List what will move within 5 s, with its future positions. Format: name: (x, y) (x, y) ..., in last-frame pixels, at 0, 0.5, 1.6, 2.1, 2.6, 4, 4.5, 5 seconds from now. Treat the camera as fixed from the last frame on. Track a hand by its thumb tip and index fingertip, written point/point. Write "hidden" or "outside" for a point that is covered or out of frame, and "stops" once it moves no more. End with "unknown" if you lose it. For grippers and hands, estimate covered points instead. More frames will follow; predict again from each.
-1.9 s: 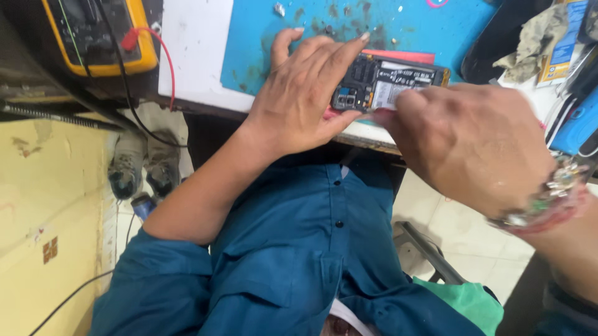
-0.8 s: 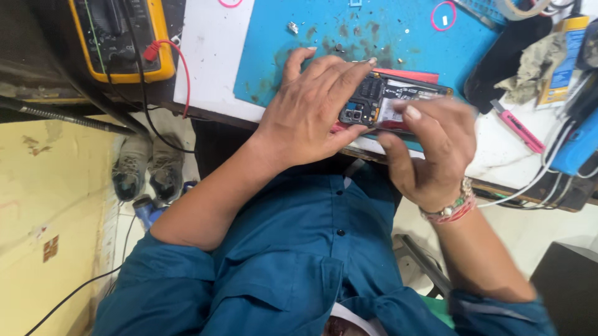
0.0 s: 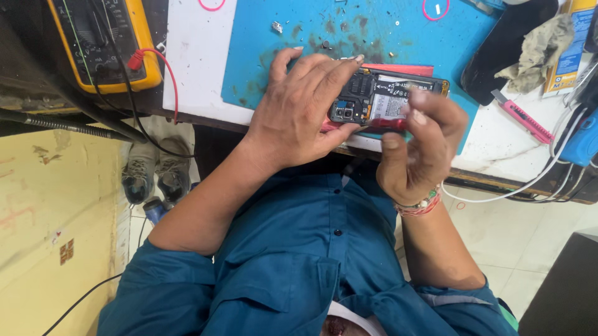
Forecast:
red precision screwdriver: (394, 123) (411, 122) (361, 13) (388, 31) (409, 41) (415, 74) (410, 83) (402, 97)
left hand: (355, 129)/(356, 54) (358, 129)/(360, 60) (297, 69)/(283, 35) (307, 69)/(297, 50) (334, 87)/(330, 54) (294, 42)/(290, 28) (338, 82)/(333, 71) (344, 90)/(342, 78)
right hand: (401, 126)/(416, 111) (430, 129)/(462, 113) (375, 10)/outside (406, 28)/(438, 14) (437, 34)/(464, 14) (437, 77)/(480, 72) (429, 87)/(471, 78) (412, 102)/(457, 89)

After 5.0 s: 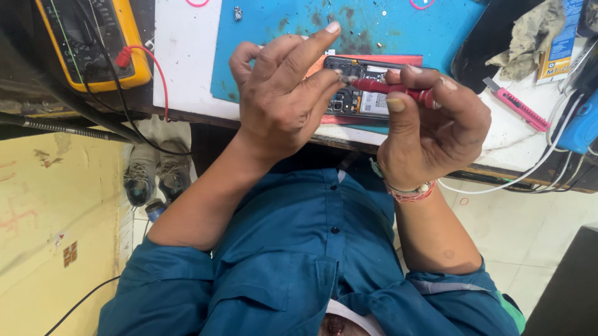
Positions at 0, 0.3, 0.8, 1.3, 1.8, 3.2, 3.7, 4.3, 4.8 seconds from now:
red precision screwdriver: (392, 91) (397, 106) (383, 116) (371, 119) (370, 119) (446, 19) (421, 61) (413, 84) (404, 97)
left hand: (335, 86)/(333, 74) (356, 130)/(346, 45) (355, 128)/(344, 40) (353, 120)/(344, 39) (353, 123)/(345, 43) (331, 96)/(318, 45) (343, 99)/(338, 67) (343, 102)/(340, 94) (340, 102)/(339, 96)
right hand: (403, 95)/(447, 80) (412, 112)/(441, 86) (390, 119)/(405, 101) (375, 121)/(412, 130) (378, 126)/(417, 131) (422, 28)/(443, 13) (435, 55)/(458, 27) (426, 85)/(463, 52) (403, 98)/(440, 67)

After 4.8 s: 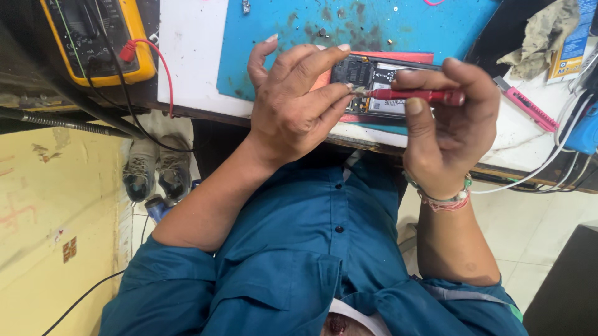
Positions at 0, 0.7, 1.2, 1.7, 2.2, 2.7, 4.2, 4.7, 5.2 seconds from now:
red precision screwdriver: (411, 95) (377, 60) (358, 59) (351, 55) (397, 8) (355, 18) (402, 44) (390, 63) (378, 81)
left hand: (345, 100)/(344, 93) (368, 129)/(331, 17) (370, 126)/(328, 12) (366, 126)/(327, 16) (363, 124)/(309, 26) (301, 80)/(275, 35) (337, 78)/(330, 65) (335, 80)/(334, 72) (370, 126)/(341, 20)
right hand: (410, 96)/(450, 66) (376, 58)/(391, 30) (368, 61)/(407, 55) (342, 51)/(373, 46) (374, 33)/(392, 22) (358, 21)/outside (413, 38)/(438, 3) (380, 64)/(415, 21) (371, 84)/(393, 46)

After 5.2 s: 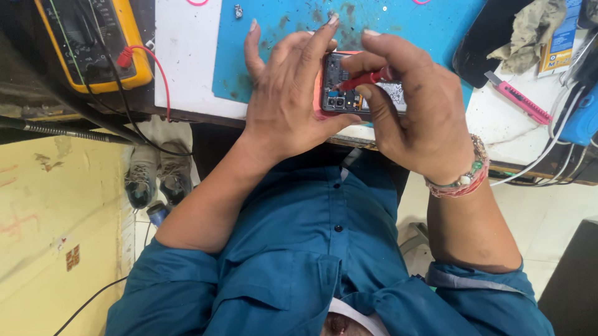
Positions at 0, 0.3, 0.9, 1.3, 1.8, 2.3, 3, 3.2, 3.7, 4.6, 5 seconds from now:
red precision screwdriver: (366, 79) (358, 83) (347, 89) (339, 93) (336, 94) hidden hidden hidden (359, 37) (380, 55) (402, 46)
left hand: (363, 125)/(329, 22) (361, 124)/(327, 25) (358, 121)/(330, 23) (351, 119)/(331, 24) (348, 117)/(333, 27) (350, 116)/(335, 27) (353, 116)/(334, 27) (352, 117)/(330, 23) (247, 74)/(213, 37) (320, 82)/(319, 70) (271, 58)/(272, 36)
right hand: (360, 83)/(377, 44) (351, 88)/(363, 50) (341, 90)/(363, 83) (359, 90)/(379, 89) (346, 91)/(351, 78) (353, 86)/(373, 88) (354, 91)/(364, 83) (341, 86)/(367, 83) (356, 43)/(386, 7) (384, 57)/(424, 22) (399, 47)/(447, 20)

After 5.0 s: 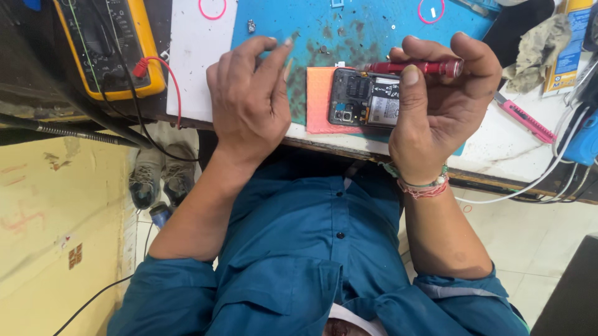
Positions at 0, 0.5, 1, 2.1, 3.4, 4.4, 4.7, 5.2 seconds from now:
red precision screwdriver: (411, 68) (434, 55) (432, 45) (495, 98) (468, 124) (435, 142) (433, 140) (429, 143)
phone back cover: hidden hidden hidden hidden (383, 69) (373, 103) (373, 102) (367, 110)
left hand: (282, 72)/(284, 51) (303, 87)/(299, 77) (339, 110)/(328, 107) (348, 124)/(332, 128) (311, 47)/(341, 58) (346, 75)/(355, 104) (348, 74)/(359, 101) (359, 85)/(375, 80)
right hand: (408, 69)/(456, 47) (432, 57)/(483, 39) (436, 45)/(483, 24) (483, 100)/(532, 76) (429, 106)/(431, 96) (394, 134)/(392, 126) (392, 134)/(390, 128) (390, 139)/(383, 132)

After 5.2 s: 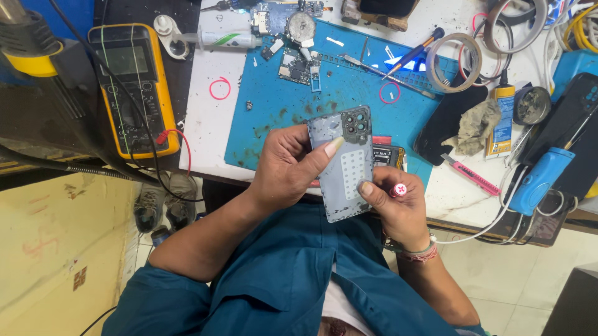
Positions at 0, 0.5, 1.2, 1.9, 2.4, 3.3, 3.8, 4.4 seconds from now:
red precision screwdriver: (397, 190) (396, 190) (397, 189) (396, 189) (398, 201) (384, 200) (371, 201) (393, 192)
phone back cover: (342, 164) (342, 166) (344, 166) (346, 168) (346, 164) (350, 178) (350, 176) (344, 142)
left hand: (331, 148)/(345, 144) (332, 150)/(345, 149) (333, 153)/(346, 153) (338, 158)/(349, 157) (338, 154)/(346, 157) (348, 177)/(353, 173) (348, 175)/(346, 182) (327, 119)/(327, 107)
right hand: (364, 187)/(359, 180) (363, 189)/(358, 181) (363, 188)/(358, 182) (363, 188)/(362, 188) (364, 177)/(384, 161) (368, 169)/(375, 154) (362, 175)/(373, 167) (365, 169)/(370, 167)

